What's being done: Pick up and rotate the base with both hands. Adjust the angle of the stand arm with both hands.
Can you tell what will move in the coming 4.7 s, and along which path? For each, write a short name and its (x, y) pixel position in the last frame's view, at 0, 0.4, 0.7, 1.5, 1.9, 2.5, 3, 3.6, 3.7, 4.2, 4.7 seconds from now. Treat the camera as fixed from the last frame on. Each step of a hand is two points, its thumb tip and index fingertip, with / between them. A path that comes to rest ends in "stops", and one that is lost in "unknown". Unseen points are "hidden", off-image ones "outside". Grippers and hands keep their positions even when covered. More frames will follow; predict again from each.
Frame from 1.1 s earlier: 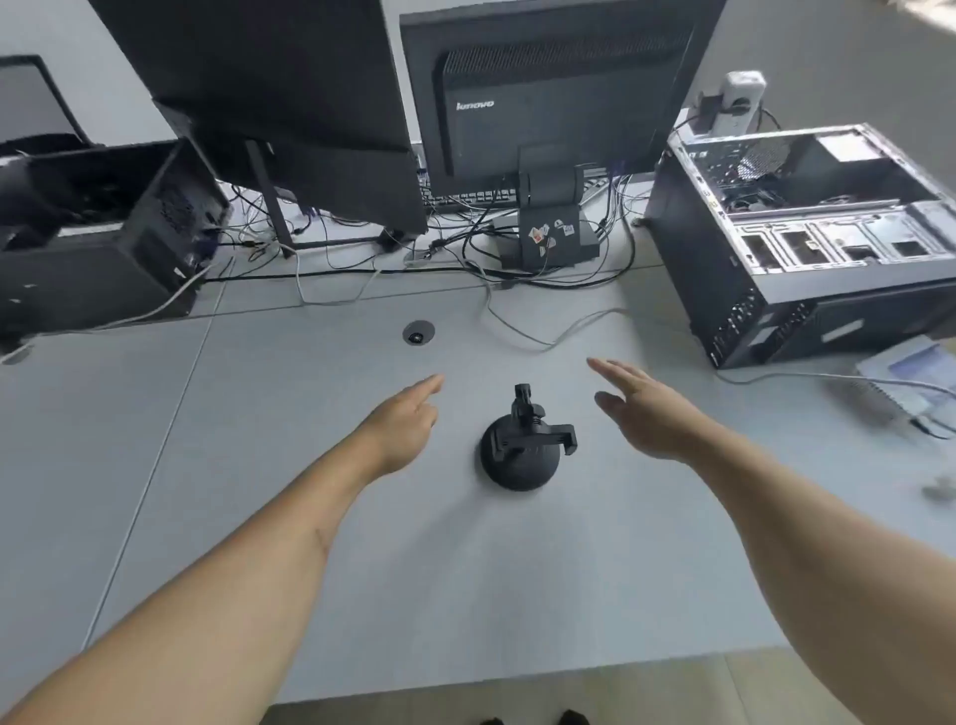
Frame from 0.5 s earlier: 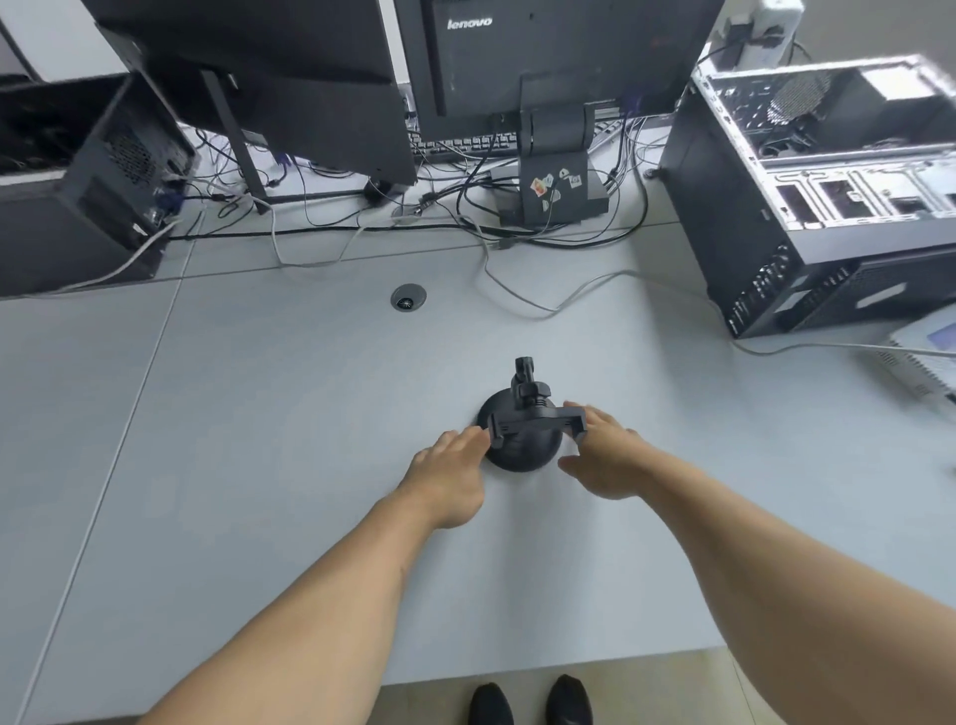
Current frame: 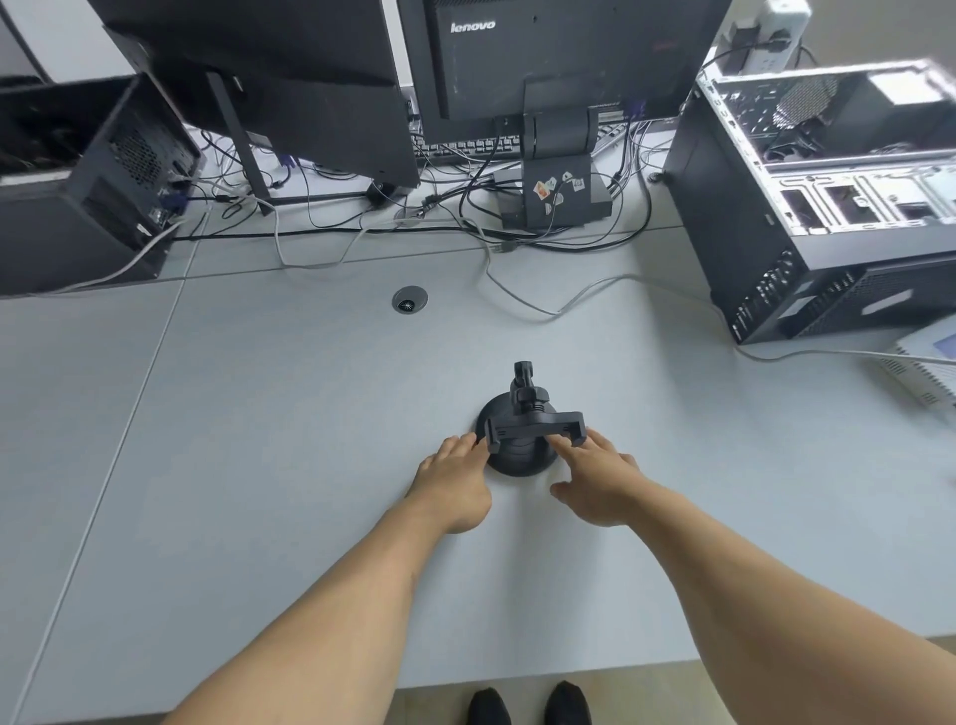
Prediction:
left hand: (471, 484)/(491, 433) (480, 476)/(499, 424) (491, 462)/(498, 426) (499, 433)/(526, 420) (509, 425)/(536, 409) (477, 410)/(495, 392) (466, 345)/(493, 369) stops
right hand: (557, 482)/(542, 426) (553, 492)/(548, 438) (539, 506)/(544, 449) (502, 502)/(531, 457) (487, 500)/(522, 457) (513, 472)/(562, 427) (498, 392)/(491, 340) (483, 378)/(486, 346) (485, 374)/(487, 341) (488, 384)/(486, 347) (488, 361)/(484, 340)

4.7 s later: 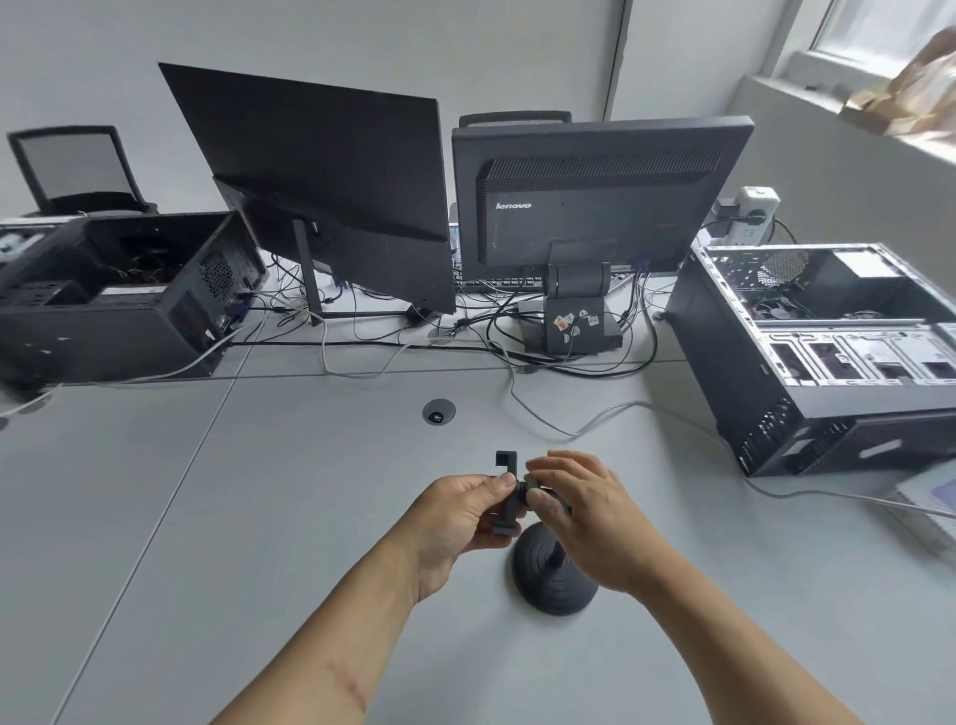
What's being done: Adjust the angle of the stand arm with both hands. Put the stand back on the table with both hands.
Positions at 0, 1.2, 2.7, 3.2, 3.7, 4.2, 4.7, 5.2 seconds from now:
black phone stand with round base: (554, 555) (556, 557) (558, 554) (565, 545) (561, 544) (558, 542) (544, 536) (548, 537)
left hand: (511, 474)/(529, 499) (514, 473)/(533, 498) (513, 470)/(536, 497) (467, 446)/(492, 477) (499, 560)/(534, 506) (528, 598)/(542, 521) (524, 588)/(515, 520) (525, 607)/(508, 539)
right hand: (527, 491)/(520, 468) (528, 502)/(526, 469) (530, 482)/(521, 473) (598, 478)/(601, 445) (524, 635)/(566, 576) (518, 629)/(564, 582) (541, 612)/(578, 562) (558, 597)/(578, 534)

